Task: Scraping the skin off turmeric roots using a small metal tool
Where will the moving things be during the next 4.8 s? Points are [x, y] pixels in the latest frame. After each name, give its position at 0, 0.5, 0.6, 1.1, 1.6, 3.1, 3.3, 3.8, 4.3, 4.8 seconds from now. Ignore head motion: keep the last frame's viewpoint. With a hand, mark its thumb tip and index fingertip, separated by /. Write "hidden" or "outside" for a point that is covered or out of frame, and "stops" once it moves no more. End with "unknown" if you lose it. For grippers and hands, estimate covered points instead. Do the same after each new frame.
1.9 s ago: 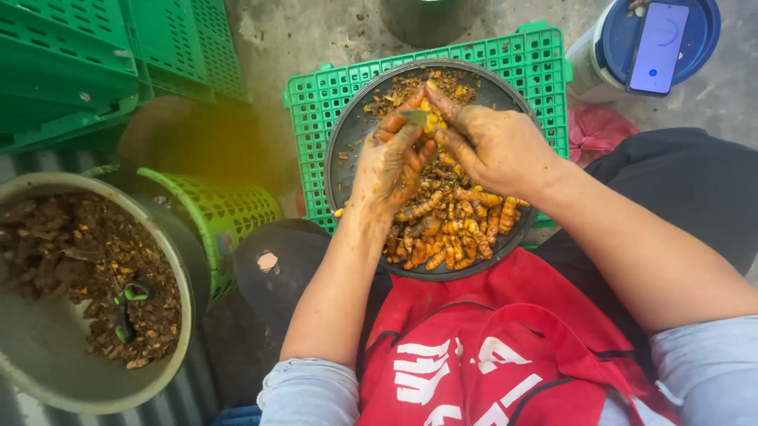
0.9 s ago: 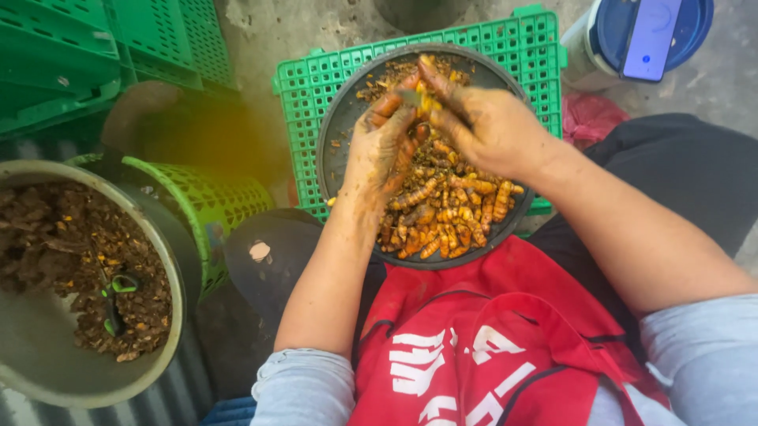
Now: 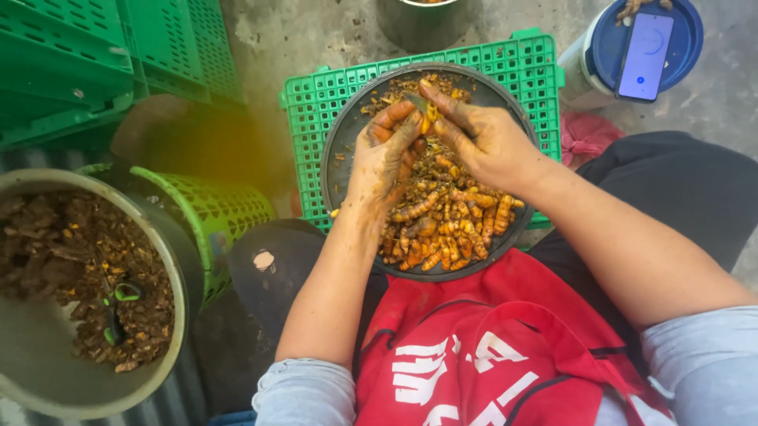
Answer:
small metal knife: [420, 104] [424, 102] [432, 105] [439, 108] [432, 103] [413, 114] [411, 121] stops
left hand: [416, 123]/[409, 107] [418, 116]/[412, 103] [421, 115]/[416, 104] [421, 117]/[415, 110] [419, 118]/[417, 103] [413, 114]/[409, 101] [402, 113]/[404, 89] [409, 117]/[405, 90] stops
right hand: [439, 126]/[425, 88] [443, 124]/[423, 96] [447, 121]/[428, 97] [447, 116]/[432, 128] [441, 125]/[424, 84] [427, 129]/[412, 95] [433, 141]/[420, 92] [424, 139]/[415, 98] [423, 126]/[415, 98] [433, 139]/[428, 86]

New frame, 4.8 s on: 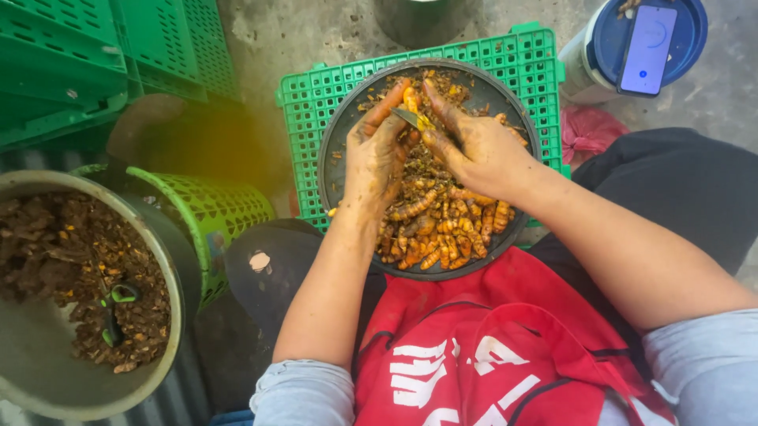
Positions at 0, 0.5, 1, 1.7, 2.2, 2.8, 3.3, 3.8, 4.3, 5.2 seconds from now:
small metal knife: [409, 117] [409, 114] [417, 103] [452, 95] [410, 121] [429, 93] [422, 101] [427, 91] [434, 114] [443, 146]
short turmeric root: [415, 108] [419, 107] [425, 112] [421, 107] [415, 111] [432, 123] [420, 120] [425, 119] [427, 39] hidden
left hand: [407, 113]/[405, 87] [413, 117]/[413, 89] [416, 121]/[413, 103] [419, 115]/[415, 90] [402, 115]/[409, 93] [425, 127]/[427, 107] [411, 124]/[414, 104] [417, 123]/[423, 101] [403, 32]/[412, 35] [366, 174]/[367, 166]
right hand: [429, 136]/[424, 83] [428, 132]/[422, 86] [434, 124]/[423, 81] [456, 100]/[432, 79] [431, 141]/[422, 85] [444, 111]/[437, 70] [436, 120]/[421, 81] [444, 113]/[429, 72] [465, 192]/[475, 178] [467, 156]/[472, 144]

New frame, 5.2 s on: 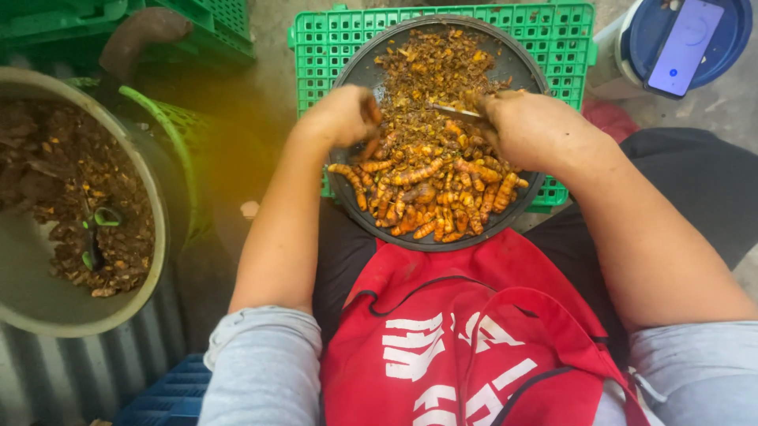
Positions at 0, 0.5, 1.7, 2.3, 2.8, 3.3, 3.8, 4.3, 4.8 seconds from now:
small metal knife: [456, 112] [448, 83] [452, 81] [451, 82] [443, 103] [443, 107] [450, 69] [446, 80] [444, 82]
long curved turmeric root: [370, 144] [445, 110] [450, 91] [446, 89] [442, 82] [440, 81] [438, 84] [439, 89] [442, 91]
left hand: [371, 132]/[374, 124] [433, 82]/[449, 74] [441, 73]/[446, 57] [433, 74]/[440, 58] [427, 65]/[429, 53] [429, 65]/[437, 44] [430, 71]/[446, 45] [430, 72]/[449, 50] [436, 77]/[456, 61]
right hand: [479, 127]/[486, 116] [434, 158]/[472, 84] [430, 136]/[474, 84] [458, 111]/[475, 82] [448, 118]/[464, 99] [437, 119]/[457, 100] [435, 122]/[471, 72] [429, 136]/[472, 88] [430, 142]/[472, 84]

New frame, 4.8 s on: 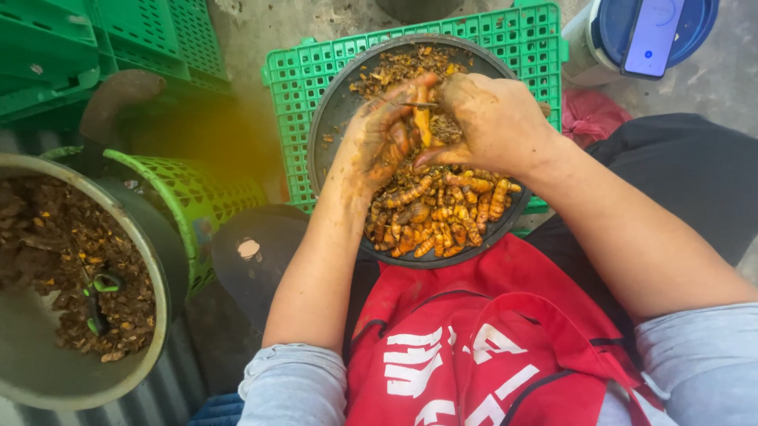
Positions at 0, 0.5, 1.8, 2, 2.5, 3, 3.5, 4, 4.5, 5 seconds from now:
small metal knife: [422, 105] [424, 109] [423, 118] [425, 136] [424, 133] [426, 120] [421, 119] [421, 116] [425, 130] [434, 106]
long curved turmeric root: [422, 115] [422, 115] [416, 115] [414, 109] [414, 107] [406, 104] [409, 121] [409, 119] [410, 112] [417, 100]
left hand: [414, 104]/[430, 84] [410, 101]/[428, 77] [412, 102]/[431, 77] [407, 96]/[428, 75] [403, 94]/[422, 75] [400, 89]/[403, 56] [415, 94]/[428, 73] [416, 92]/[427, 70] [413, 88]/[420, 66] [403, 86]/[416, 60]
right hand: [417, 166]/[450, 103] [418, 154]/[441, 97] [416, 166]/[448, 116] [419, 161]/[453, 132] [427, 145]/[449, 131] [418, 166]/[455, 123] [416, 159]/[433, 109] [420, 155]/[447, 121] [419, 152]/[454, 128] [422, 156]/[462, 117]

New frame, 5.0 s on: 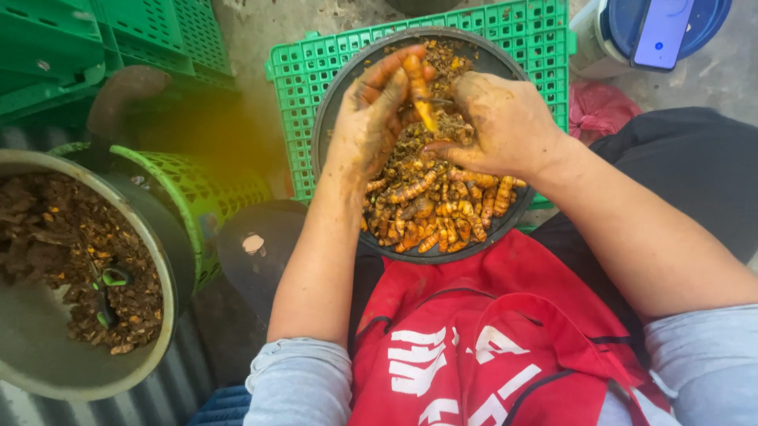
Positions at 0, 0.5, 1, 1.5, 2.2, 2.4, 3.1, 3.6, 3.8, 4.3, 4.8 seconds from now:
small metal knife: [438, 101] [437, 104] [442, 124] [434, 118] [440, 91] [434, 110] [444, 87] [447, 99] [442, 114] [434, 115] [436, 130]
long curved turmeric root: [420, 95] [424, 101] [416, 90] [422, 90] [424, 96] [425, 89] [423, 82] [418, 76] [419, 78] [425, 100] [430, 106]
left hand: [406, 80]/[419, 54] [410, 91]/[423, 61] [397, 84]/[405, 50] [408, 86]/[415, 51] [416, 86]/[420, 53] [412, 83]/[414, 54] [406, 88]/[412, 50] [399, 90]/[405, 50] [403, 89]/[405, 50] [416, 93]/[416, 62] [427, 96]/[428, 73]
right hand: [425, 152]/[466, 112] [421, 153]/[466, 110] [420, 161]/[462, 122] [427, 134]/[456, 116] [418, 145]/[461, 96] [419, 136]/[451, 110] [424, 134]/[463, 102] [426, 128]/[468, 118] [427, 129]/[453, 123] [424, 145]/[466, 119] [423, 161]/[463, 126]

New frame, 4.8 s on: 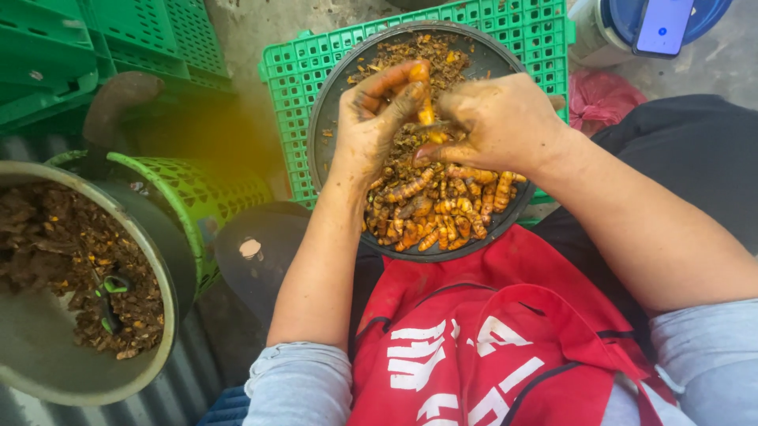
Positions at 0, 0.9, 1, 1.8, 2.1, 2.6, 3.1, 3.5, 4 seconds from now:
small metal knife: [432, 127] [454, 55] [477, 26] [432, 115] [434, 108] [436, 108] [429, 134] [437, 83] [445, 91]
long curved turmeric root: [424, 103] [418, 115] [420, 83] [414, 102] [415, 106] [413, 104] [444, 101] [414, 76] [429, 85]
left hand: [420, 93]/[421, 69] [413, 82]/[427, 88] [372, 62]/[423, 80] [409, 90]/[420, 82] [412, 89]/[423, 77] [412, 86]/[426, 74] [427, 107]/[436, 86] [402, 84]/[408, 58] [419, 94]/[432, 77]
right hand: [420, 159]/[460, 122] [436, 101]/[430, 87] [445, 77]/[458, 71] [425, 147]/[451, 117] [419, 163]/[458, 106] [421, 159]/[455, 107] [423, 152]/[457, 127] [432, 136]/[456, 90] [422, 137]/[465, 96]

